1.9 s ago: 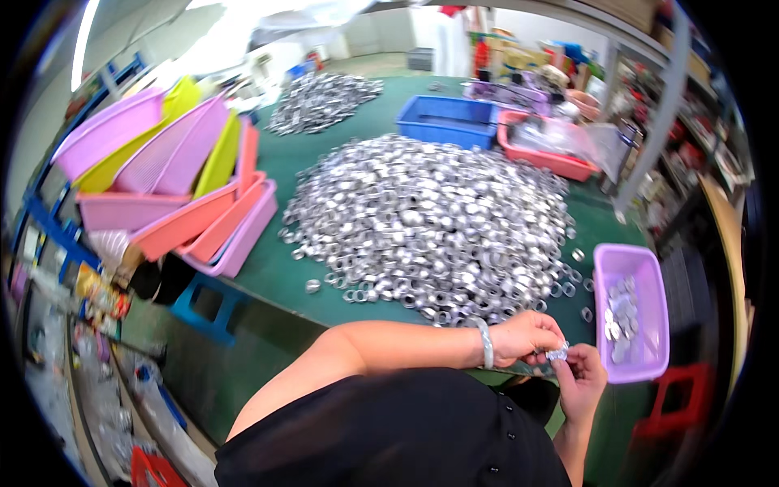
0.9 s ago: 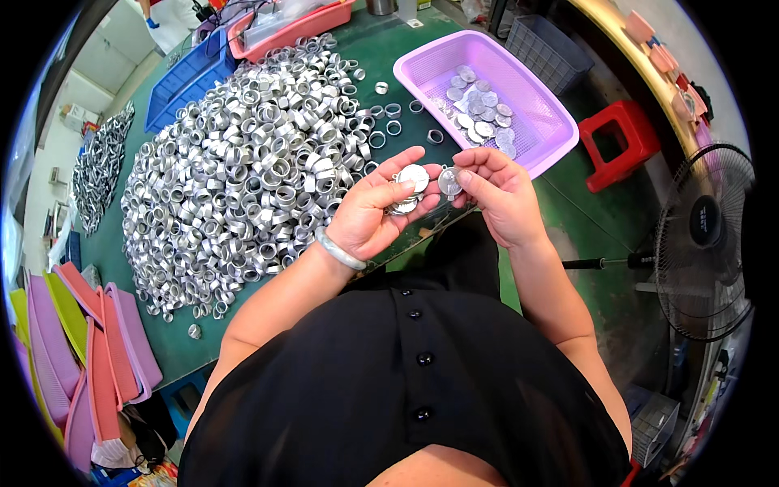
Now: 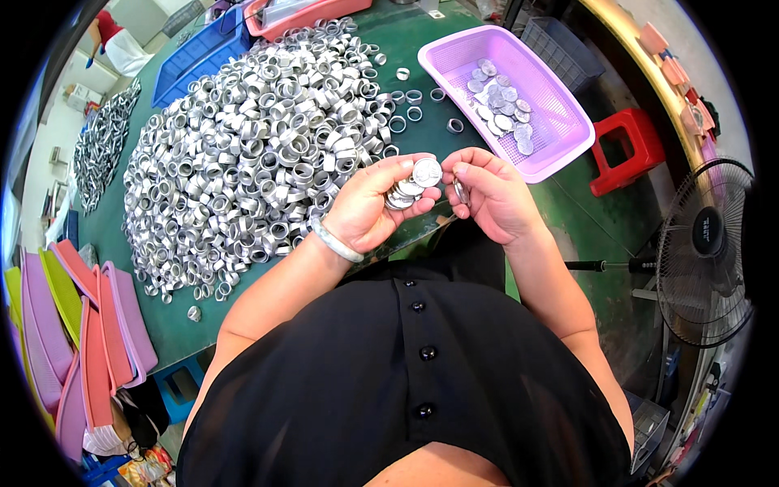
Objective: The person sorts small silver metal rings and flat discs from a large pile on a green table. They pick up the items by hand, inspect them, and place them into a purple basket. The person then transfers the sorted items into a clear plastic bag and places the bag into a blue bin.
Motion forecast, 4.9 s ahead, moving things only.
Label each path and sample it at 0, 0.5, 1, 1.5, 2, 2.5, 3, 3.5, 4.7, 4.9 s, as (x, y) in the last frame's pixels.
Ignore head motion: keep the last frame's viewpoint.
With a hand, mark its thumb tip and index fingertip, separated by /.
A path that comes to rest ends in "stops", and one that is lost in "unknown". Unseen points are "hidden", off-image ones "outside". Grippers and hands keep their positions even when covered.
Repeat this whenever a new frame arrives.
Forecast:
handful of silver discs: (408, 189) (391, 199) (381, 188) (382, 186) (385, 201) (384, 206) (385, 208) (389, 208) (381, 211) (381, 196)
left hand: (408, 164)/(427, 161) (393, 170)/(413, 174) (406, 193)/(412, 167) (404, 178)/(408, 164) (397, 179)/(407, 171) (399, 182)/(408, 170) (399, 184)/(407, 173) (400, 177)/(410, 173) (394, 197)/(404, 185) (398, 193)/(404, 178)
right hand: (459, 168)/(451, 167) (435, 176)/(439, 171) (429, 192)/(423, 187) (432, 179)/(437, 176) (440, 168)/(430, 172) (450, 165)/(432, 147) (436, 185)/(428, 139) (429, 177)/(422, 148) (429, 194)/(424, 193) (422, 200)/(421, 199)

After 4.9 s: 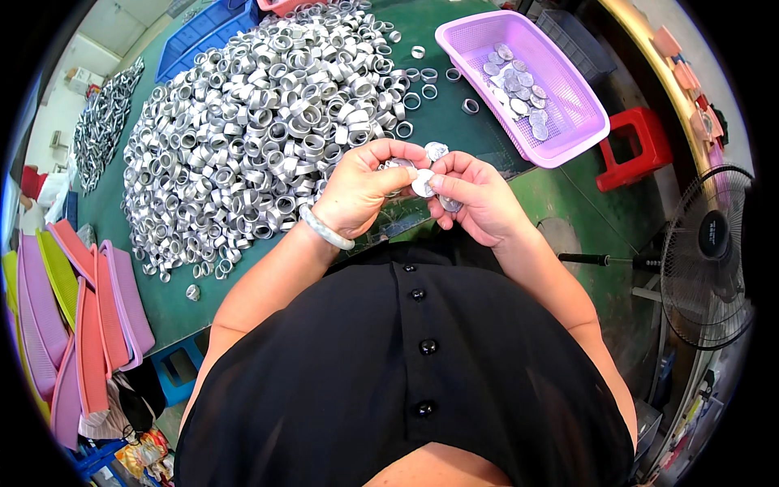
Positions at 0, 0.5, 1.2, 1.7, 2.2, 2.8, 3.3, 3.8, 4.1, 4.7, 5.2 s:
handful of silver discs: (396, 170) (393, 189) (395, 192) (395, 192) (395, 194) (394, 194) (393, 195) (395, 198) (389, 182) (380, 202) (379, 193)
left hand: (413, 168)/(420, 153) (414, 170)/(418, 167) (414, 168)/(418, 168) (416, 168)/(419, 169) (417, 168)/(418, 170) (418, 169)/(418, 171) (413, 165)/(418, 169) (413, 168)/(421, 172) (391, 167)/(413, 147) (402, 181)/(413, 168) (385, 177)/(407, 165)
right hand: (438, 177)/(436, 176) (444, 160)/(447, 163) (445, 154)/(448, 159) (444, 155)/(447, 160) (445, 157)/(449, 163) (445, 161)/(449, 164) (445, 164)/(443, 157) (438, 165)/(424, 152) (460, 147)/(450, 142) (418, 188)/(412, 179) (425, 171)/(425, 167)

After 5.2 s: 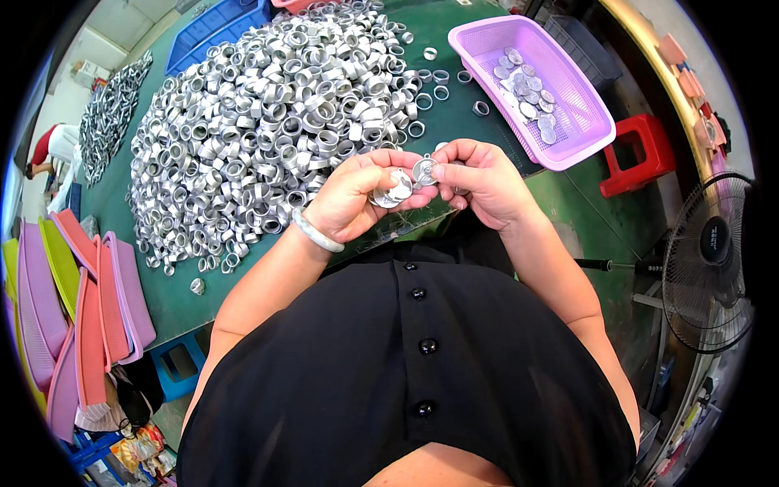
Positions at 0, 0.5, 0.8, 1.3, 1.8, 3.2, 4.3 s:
handful of silver discs: (392, 190) (398, 187) (400, 188) (397, 182) (402, 183) (398, 174) (425, 186)
left hand: (398, 175)/(420, 164) (405, 172)/(422, 158) (409, 170)/(421, 161) (398, 176)/(417, 141) (410, 173)/(418, 139) (405, 163)/(419, 130) (392, 120)/(450, 144)
right hand: (438, 169)/(437, 166) (456, 149)/(453, 148) (442, 162)/(439, 164) (460, 152)/(462, 150) (447, 164)/(445, 163) (456, 162)/(450, 155) (432, 146)/(425, 135)

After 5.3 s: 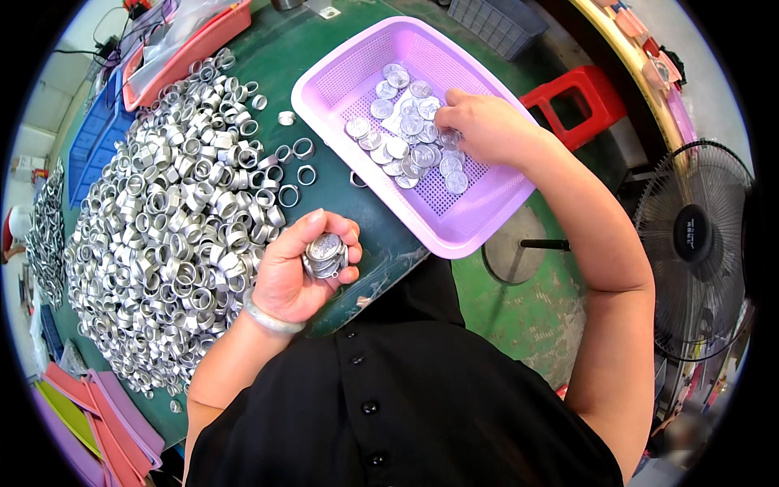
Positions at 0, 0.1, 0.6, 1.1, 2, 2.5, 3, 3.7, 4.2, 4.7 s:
handful of silver discs: (325, 256) (327, 254) (344, 253) (377, 207) (373, 214) (372, 216) (369, 221) (352, 225) (308, 247) (303, 237)
silver disc pendant: hidden hidden (438, 140) (405, 151) (401, 162) (396, 170) (393, 171) (424, 109) hidden hidden
left hand: (315, 213)/(342, 216) (326, 216)/(349, 212) (350, 216)/(368, 204) (384, 159)/(395, 159) (372, 157)/(399, 176) (374, 164)/(397, 175) (366, 163)/(403, 185) (352, 179)/(383, 190) (306, 203)/(336, 206) (303, 199)/(326, 196)
right hand: (466, 135)/(448, 127) (468, 134)/(449, 127) (451, 143)/(453, 133) (421, 138)/(421, 141) (409, 142)/(413, 154) (421, 142)/(407, 157) (401, 149)/(403, 158) (431, 95)/(436, 105) (403, 66)/(400, 62) (374, 134)/(361, 120)

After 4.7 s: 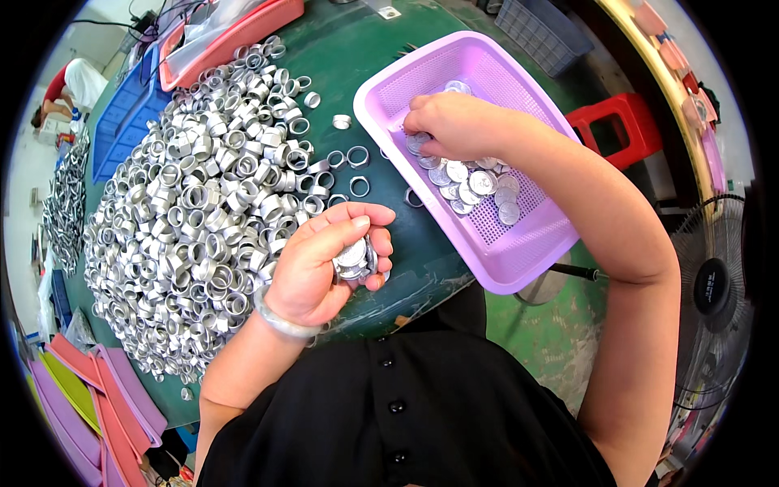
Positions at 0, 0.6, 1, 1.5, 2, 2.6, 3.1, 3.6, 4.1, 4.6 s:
handful of silver discs: (355, 258) (356, 257) (357, 256) (358, 256) (386, 213) (391, 190) (391, 190) (380, 188) (379, 195) (402, 206)
silver disc pendant: hidden hidden hidden hidden (423, 133) (421, 144) (422, 145) (390, 169) hidden hidden
right hand: (428, 150)/(416, 134) (435, 147)/(427, 136) (459, 98)/(460, 90) (428, 145)/(431, 132) (443, 123)/(437, 129) (443, 131)/(442, 146) (442, 139)/(443, 152) (447, 140)/(441, 130) (443, 139)/(441, 133) (448, 134)/(446, 140)

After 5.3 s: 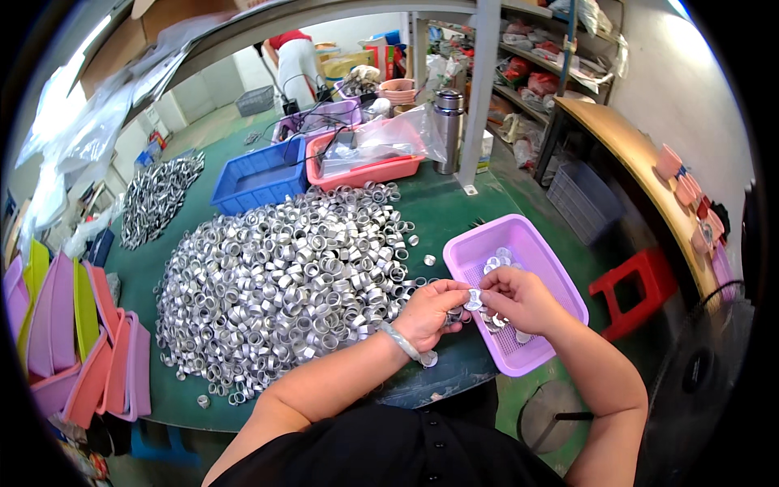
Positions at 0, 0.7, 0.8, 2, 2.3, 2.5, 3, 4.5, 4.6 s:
handful of silver discs: (454, 314) (470, 325) (470, 323) (470, 324) (468, 324) (473, 325) (470, 323) (431, 333) (429, 335)
silver disc pendant: (473, 298) (503, 297) (503, 294) (501, 296) (497, 296) (503, 298) (495, 298) hidden hidden
left hand: (468, 293)/(470, 291) (486, 307)/(486, 304) (488, 305)/(488, 302) (486, 303)/(486, 302) (485, 305)/(484, 304) (492, 302)/(492, 306) (483, 299)/(487, 307) (441, 313)/(448, 311) (439, 315)/(447, 313)
right hand: (484, 300)/(483, 299) (511, 291)/(510, 297) (513, 289)/(511, 294) (512, 292)/(510, 296) (507, 292)/(507, 296) (514, 295)/(514, 299) (507, 292)/(508, 298) (497, 283)/(490, 282) (489, 283)/(481, 281)

